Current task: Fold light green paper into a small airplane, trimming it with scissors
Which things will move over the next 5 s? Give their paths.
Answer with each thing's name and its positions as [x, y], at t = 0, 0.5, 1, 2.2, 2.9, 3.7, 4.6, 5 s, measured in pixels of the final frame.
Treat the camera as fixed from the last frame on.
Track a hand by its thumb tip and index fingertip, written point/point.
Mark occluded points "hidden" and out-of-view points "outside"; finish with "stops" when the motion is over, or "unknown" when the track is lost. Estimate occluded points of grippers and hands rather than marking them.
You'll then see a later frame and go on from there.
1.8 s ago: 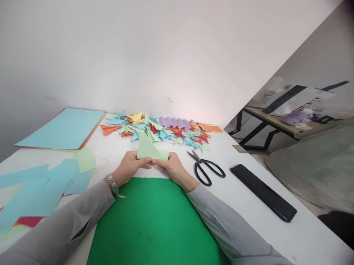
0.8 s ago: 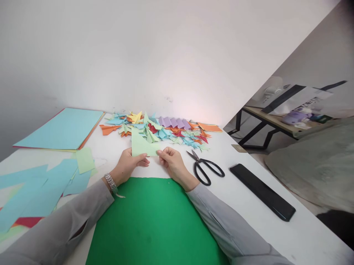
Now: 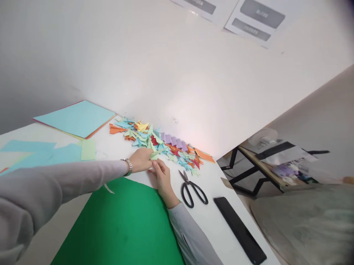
light green folded paper: [154, 155] [163, 165] [162, 154] [154, 155] [156, 151] [157, 149] [153, 154] [155, 153]
left hand: [150, 160]/[151, 161] [157, 166]/[161, 163] unknown
right hand: [154, 162]/[151, 162] [164, 159]/[160, 157] [165, 159]/[161, 154] [151, 162]/[153, 161] [158, 157]/[160, 161] [162, 155]/[159, 158] [153, 160]/[153, 162] [159, 157]/[159, 157]

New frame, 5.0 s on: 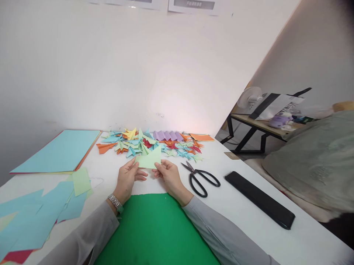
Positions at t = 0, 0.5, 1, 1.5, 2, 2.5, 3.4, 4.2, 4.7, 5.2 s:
light green folded paper: [150, 160] [148, 161] [147, 159] [146, 165] [149, 163] [149, 164] [148, 166] [148, 166] [145, 163] [140, 158]
left hand: [141, 163]/[141, 160] [139, 162]/[137, 160] [138, 163]/[138, 159] [140, 160]/[142, 163] [145, 165]/[141, 168] [149, 170]/[144, 171] [135, 161]/[132, 160] [134, 159]/[132, 161] [143, 164]/[140, 167] [138, 162]/[135, 164]
right hand: [155, 162]/[156, 162] [155, 163]/[156, 156] [151, 167]/[152, 168] [152, 165]/[163, 177] [148, 172]/[150, 178] [148, 171]/[152, 179] [144, 174]/[147, 182] [144, 173]/[147, 181] [144, 173]/[148, 180] [146, 170]/[153, 182]

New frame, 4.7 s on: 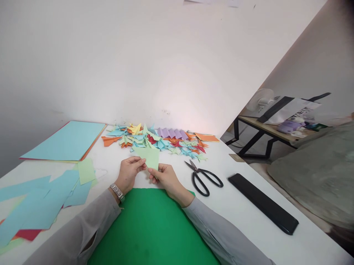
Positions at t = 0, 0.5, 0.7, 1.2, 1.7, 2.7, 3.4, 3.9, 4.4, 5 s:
light green folded paper: [149, 158] [144, 153] [150, 159] [152, 163] [147, 175] [145, 159] [143, 160] [144, 159] [145, 160] [149, 166]
black-handled scissors: [201, 176] [201, 176] [201, 176] [201, 176] [201, 176] [201, 176] [185, 162] [173, 183] [173, 189] [176, 191]
left hand: [148, 159]/[144, 161] [143, 156]/[139, 158] [146, 159]/[142, 161] [151, 160]/[146, 163] [144, 155]/[143, 157] [147, 159]/[147, 158] [145, 159]/[142, 161] [145, 160]/[143, 160] [147, 160]/[144, 161] [158, 171]/[157, 170]
right hand: [147, 168]/[151, 175] [150, 165]/[156, 176] [158, 159]/[160, 163] [159, 159]/[157, 161] [151, 167]/[151, 169] [184, 166]/[183, 162] [190, 167]/[188, 163] [173, 192]/[162, 174] [180, 178]/[159, 180] [176, 174]/[161, 185]

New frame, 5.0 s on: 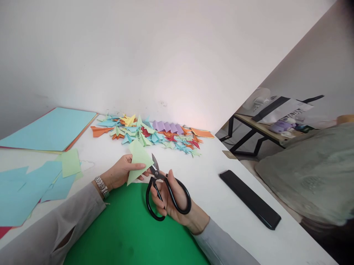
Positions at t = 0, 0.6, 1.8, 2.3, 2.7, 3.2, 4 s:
right hand: [167, 169]/[150, 180] [169, 168]/[145, 176] [167, 168]/[150, 179] [169, 168]/[154, 187] stops

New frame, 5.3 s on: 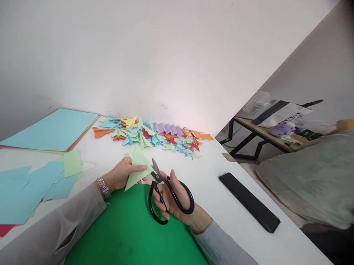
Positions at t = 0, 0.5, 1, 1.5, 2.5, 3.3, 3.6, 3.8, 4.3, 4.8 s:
light green folded paper: [138, 166] [137, 166] [138, 167] [140, 169] [139, 170] [140, 172] [138, 170] [139, 174] stops
right hand: [169, 168]/[150, 174] [169, 168]/[153, 181] [168, 169]/[154, 183] [170, 167]/[150, 173] [169, 169]/[154, 182] [172, 167]/[149, 169] [172, 167]/[150, 171] [171, 168]/[153, 180] [169, 169]/[149, 173] [171, 168]/[149, 169]

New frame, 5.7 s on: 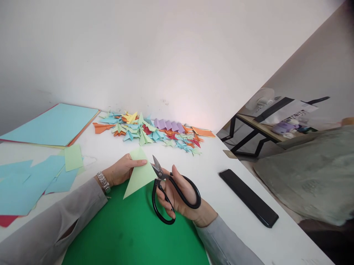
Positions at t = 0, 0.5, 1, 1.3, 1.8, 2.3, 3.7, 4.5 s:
left hand: [149, 162]/[151, 161] [148, 161]/[151, 164] [149, 164]/[153, 165] [149, 167]/[155, 165] [148, 160]/[149, 167] [150, 162]/[146, 168] [153, 167]/[155, 172] [152, 165]/[158, 166]
right hand: [169, 164]/[150, 169] [167, 168]/[165, 195] [168, 166]/[163, 194] [168, 167]/[159, 191] [170, 164]/[149, 168] [175, 162]/[150, 173] [169, 164]/[150, 175] [170, 164]/[150, 164]

